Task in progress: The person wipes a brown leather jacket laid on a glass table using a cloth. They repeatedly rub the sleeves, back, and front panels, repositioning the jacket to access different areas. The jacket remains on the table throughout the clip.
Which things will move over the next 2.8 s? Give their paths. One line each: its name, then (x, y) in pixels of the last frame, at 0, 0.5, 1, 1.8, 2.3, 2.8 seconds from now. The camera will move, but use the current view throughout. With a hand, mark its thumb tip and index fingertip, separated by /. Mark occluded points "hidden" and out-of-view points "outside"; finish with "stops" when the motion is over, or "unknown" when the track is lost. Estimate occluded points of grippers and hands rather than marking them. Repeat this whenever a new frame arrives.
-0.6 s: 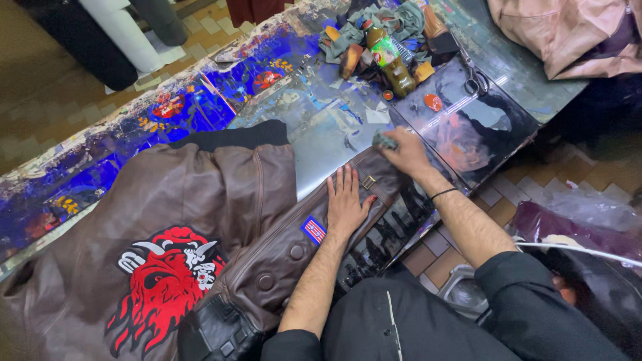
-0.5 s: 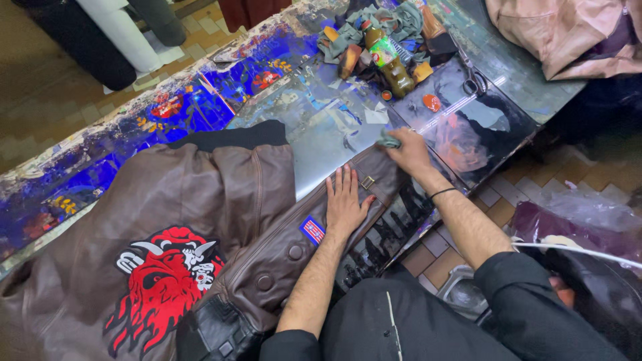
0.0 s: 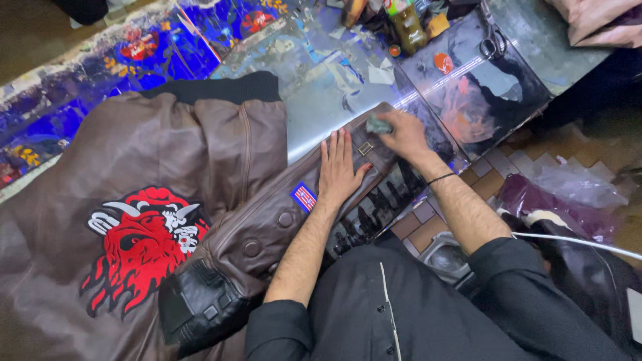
grey-green wiping cloth: (378, 125) (367, 138) (369, 139) (376, 141) (413, 143) (402, 140)
left hand: (371, 165)/(345, 132) (371, 168)/(342, 131) (372, 169)/(346, 132) (356, 158)/(349, 135) (381, 159)/(367, 155) (374, 161)/(372, 156)
right hand: (383, 130)/(382, 114) (377, 138)/(365, 125) (388, 134)/(367, 133) (394, 135)/(373, 138) (414, 143)/(417, 131) (401, 144)/(397, 131)

